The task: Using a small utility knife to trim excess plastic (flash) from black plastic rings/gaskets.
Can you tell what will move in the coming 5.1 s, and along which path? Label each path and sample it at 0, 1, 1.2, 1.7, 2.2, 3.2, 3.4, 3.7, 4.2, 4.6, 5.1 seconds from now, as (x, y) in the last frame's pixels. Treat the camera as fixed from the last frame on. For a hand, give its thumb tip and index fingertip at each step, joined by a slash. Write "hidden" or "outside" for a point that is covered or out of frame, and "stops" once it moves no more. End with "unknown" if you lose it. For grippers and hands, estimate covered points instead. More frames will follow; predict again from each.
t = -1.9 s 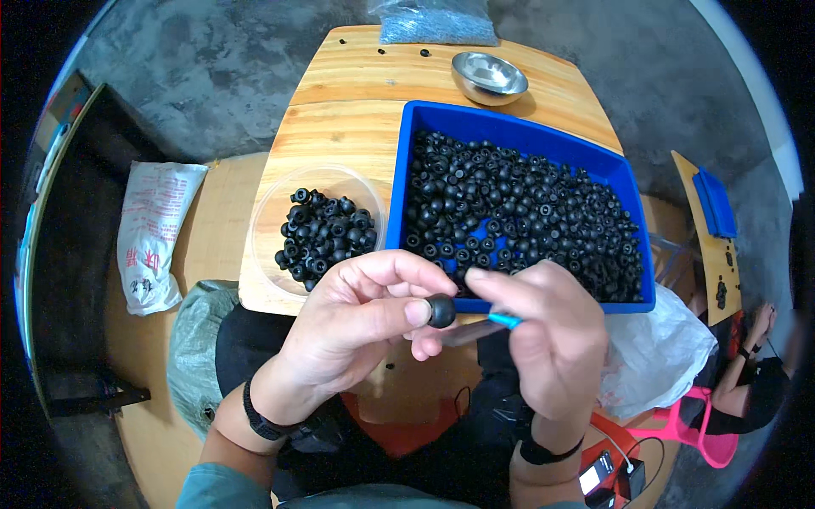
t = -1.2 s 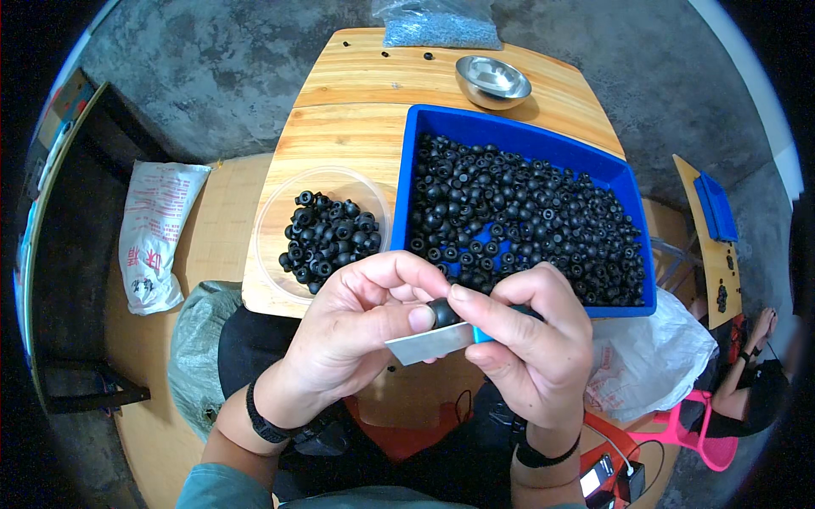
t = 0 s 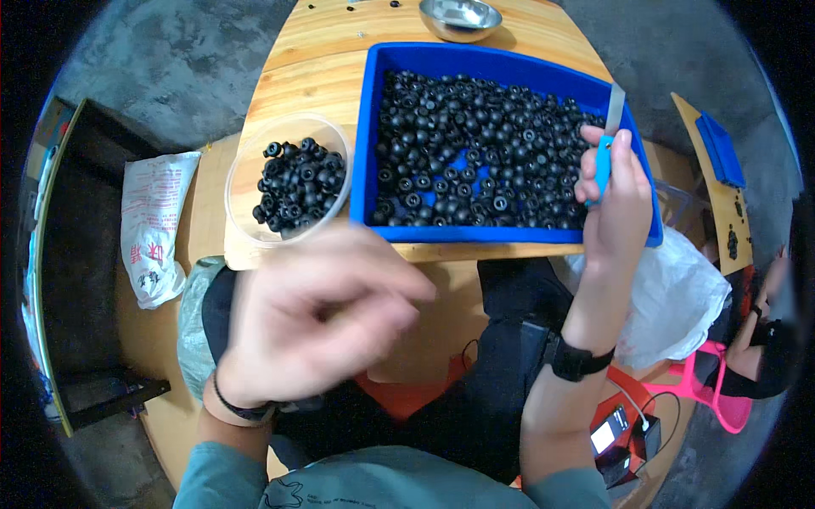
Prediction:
small utility knife with blue handle: (606, 145) (676, 197) (675, 198) (643, 173) (644, 225) (594, 305) (579, 304) (627, 194) (593, 173) (583, 179) (599, 196)
round black plastic cap: hidden hidden hidden hidden (526, 306) (550, 285) (555, 281) (303, 148) hidden hidden hidden
left hand: (401, 313)/(412, 294) (484, 306)/(480, 307) (491, 310)/(488, 313) (465, 316)/(463, 320) (519, 319)/(536, 274) (536, 308)/(569, 264) (530, 286)/(558, 249) (311, 158)/(314, 135) (497, 144)/(502, 132) (502, 188)/(495, 173) (538, 212)/(548, 197)
right hand: (626, 132)/(583, 133) (697, 199)/(664, 185) (694, 197)/(663, 185) (663, 169)/(637, 163) (642, 241)/(612, 244) (530, 348)/(584, 314) (514, 333)/(571, 302) (600, 180)/(610, 217) (572, 163)/(584, 192) (564, 169)/(575, 195) (576, 189)/(581, 203)

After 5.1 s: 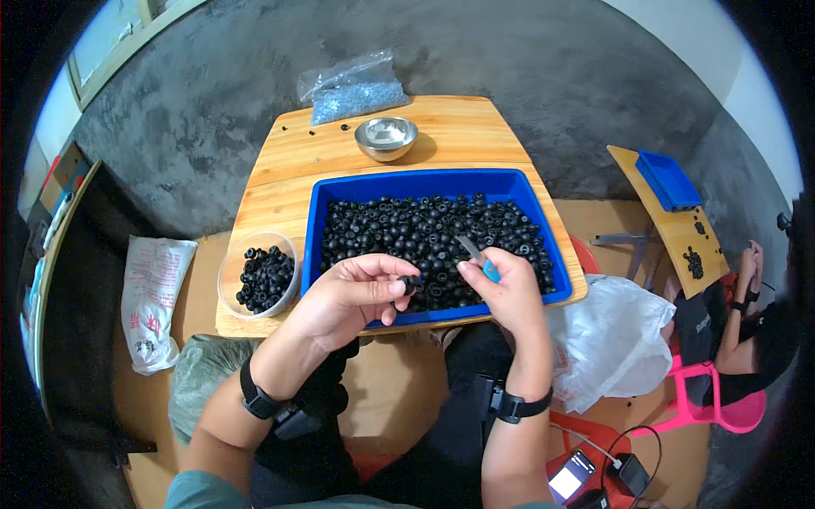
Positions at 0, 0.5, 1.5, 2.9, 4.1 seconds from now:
small utility knife with blue handle: (486, 266) (437, 298) (432, 329) (496, 260) (423, 314)
round black plastic cap: (410, 285) (402, 303) (398, 331) hidden hidden
left hand: (399, 284)/(413, 274) (382, 294)/(399, 291) (380, 323)/(401, 311) (274, 248)/(276, 240) (375, 310)/(387, 298)
right hand: (460, 265)/(475, 275) (389, 323)/(419, 296) (382, 355)/(421, 337) (470, 261)/(487, 266) (383, 321)/(403, 313)

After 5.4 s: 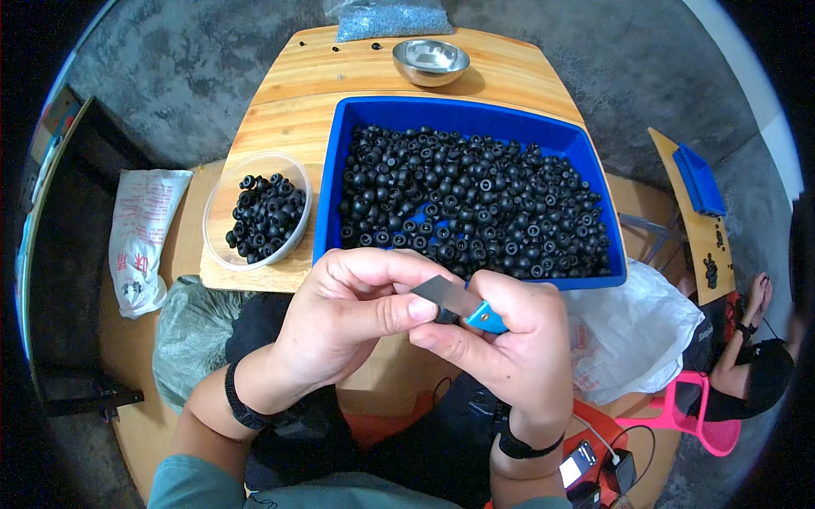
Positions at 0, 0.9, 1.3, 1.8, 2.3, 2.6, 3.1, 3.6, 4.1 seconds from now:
small utility knife with blue handle: (480, 314) (478, 316) (470, 315) (495, 305) (517, 226) (512, 227) (505, 304) (480, 307) (471, 309)
left hand: (429, 311)/(448, 288) (422, 312)/(449, 285) (416, 308)/(446, 275) (429, 307)/(449, 279) (301, 193)/(302, 171) (404, 255)/(413, 249) (416, 295)/(444, 262) (416, 299)/(447, 273) (413, 302)/(440, 269)
right hand: (409, 341)/(482, 333) (414, 338)/(474, 333) (408, 330)/(464, 326) (436, 321)/(465, 322) (496, 234)/(518, 238) (480, 243)/(499, 237) (446, 329)/(440, 276) (404, 336)/(472, 316) (402, 329)/(465, 316)

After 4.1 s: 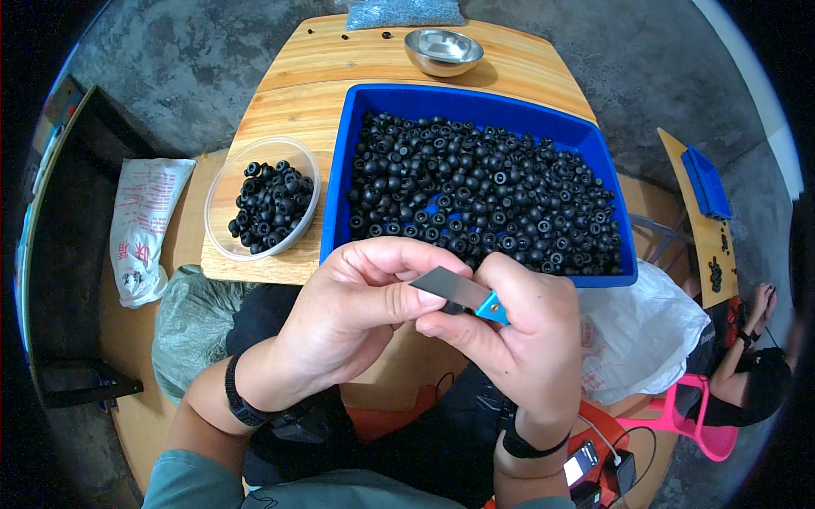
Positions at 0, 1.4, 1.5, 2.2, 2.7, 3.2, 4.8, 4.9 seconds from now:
small utility knife with blue handle: (489, 305) (511, 209) (509, 209) (516, 290) (478, 307) (472, 311) (458, 306) (458, 304)
round black plastic cap: hidden hidden hidden (446, 285) (428, 272) (434, 284) (426, 287) (425, 285)
left hand: (431, 297)/(458, 263) (366, 210)/(369, 183) (397, 237)/(405, 218) (432, 278)/(446, 258) (400, 275)/(434, 237) (403, 284)/(422, 256) (399, 288)/(414, 266) (400, 287)/(414, 266)
right hand: (417, 326)/(482, 313) (492, 224)/(516, 220) (491, 226)/(514, 216) (446, 305)/(473, 264) (440, 325)/(460, 245) (432, 334)/(446, 258) (435, 330)/(439, 264) (435, 328)/(441, 260)

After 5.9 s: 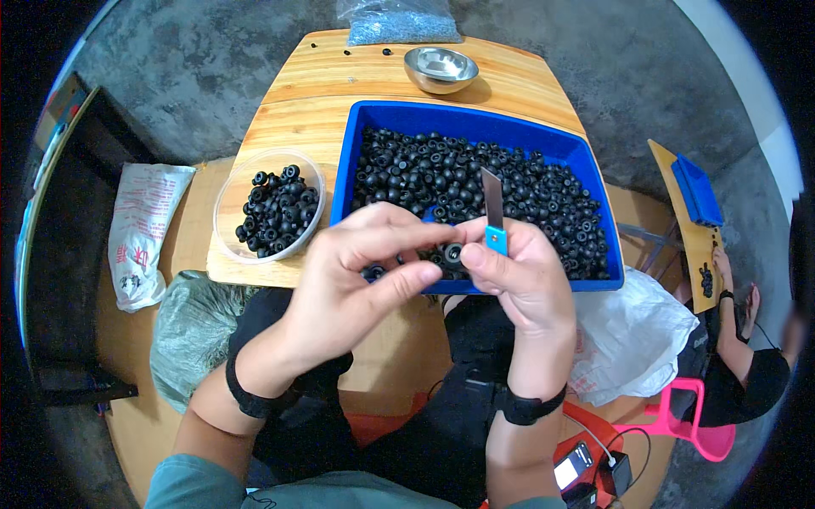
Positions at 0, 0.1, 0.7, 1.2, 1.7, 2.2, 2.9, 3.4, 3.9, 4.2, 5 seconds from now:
small utility knife with blue handle: (495, 235) (490, 240) (499, 279) (474, 307) (469, 309) (578, 237) (491, 223) (477, 295) (467, 297) (464, 299) (469, 290)
round black plastic cap: (453, 255) (449, 262) (430, 277) (437, 303) (434, 305) (318, 183) hidden hidden hidden hidden hidden
round black plastic cap: hidden hidden hidden hidden hidden hidden (460, 221) (435, 294) (434, 294) (432, 292) (427, 284)
left hand: (431, 272)/(447, 236) (440, 283)/(459, 240) (412, 277)/(431, 254) (416, 298)/(436, 276) (413, 296)/(438, 270) (305, 188)/(315, 167) (392, 236)/(403, 212) (418, 294)/(441, 268) (407, 284)/(440, 260) (406, 284)/(435, 257) (402, 270)/(431, 251)
right hand: (463, 249)/(448, 244) (468, 257)/(443, 253) (491, 254)/(484, 289) (407, 330)/(469, 318) (404, 329)/(463, 318) (535, 222)/(548, 245) (456, 236)/(476, 233) (406, 322)/(464, 300) (400, 323)/(466, 303) (395, 315)/(461, 303) (397, 310)/(469, 299)

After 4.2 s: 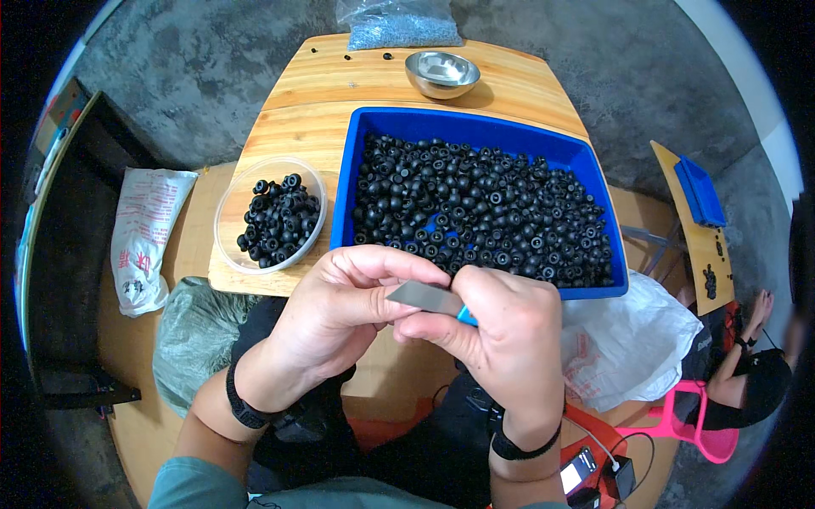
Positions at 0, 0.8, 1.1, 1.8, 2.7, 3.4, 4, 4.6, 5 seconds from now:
small utility knife with blue handle: (463, 312) (468, 303) (475, 291) (440, 228) (475, 230) (476, 290) (463, 302) stops
round black plastic cap: (431, 305) (426, 297) (389, 246) hidden hidden hidden hidden hidden hidden
round black plastic cap: hidden hidden hidden hidden (411, 240) (419, 275) (426, 297) stops
left hand: (405, 298)/(434, 270) (401, 284)/(430, 264) (359, 235)/(384, 220) (312, 194)/(315, 169) (393, 243)/(395, 227) (397, 264)/(422, 247) (407, 291)/(430, 267) stops
right hand: (394, 328)/(461, 314) (397, 323)/(468, 310) (418, 303)/(482, 295) (428, 253)/(446, 239) (427, 257)/(450, 235) (422, 306)/(448, 301) (397, 323)/(454, 316) (401, 324)/(448, 319) (401, 320)/(442, 316)

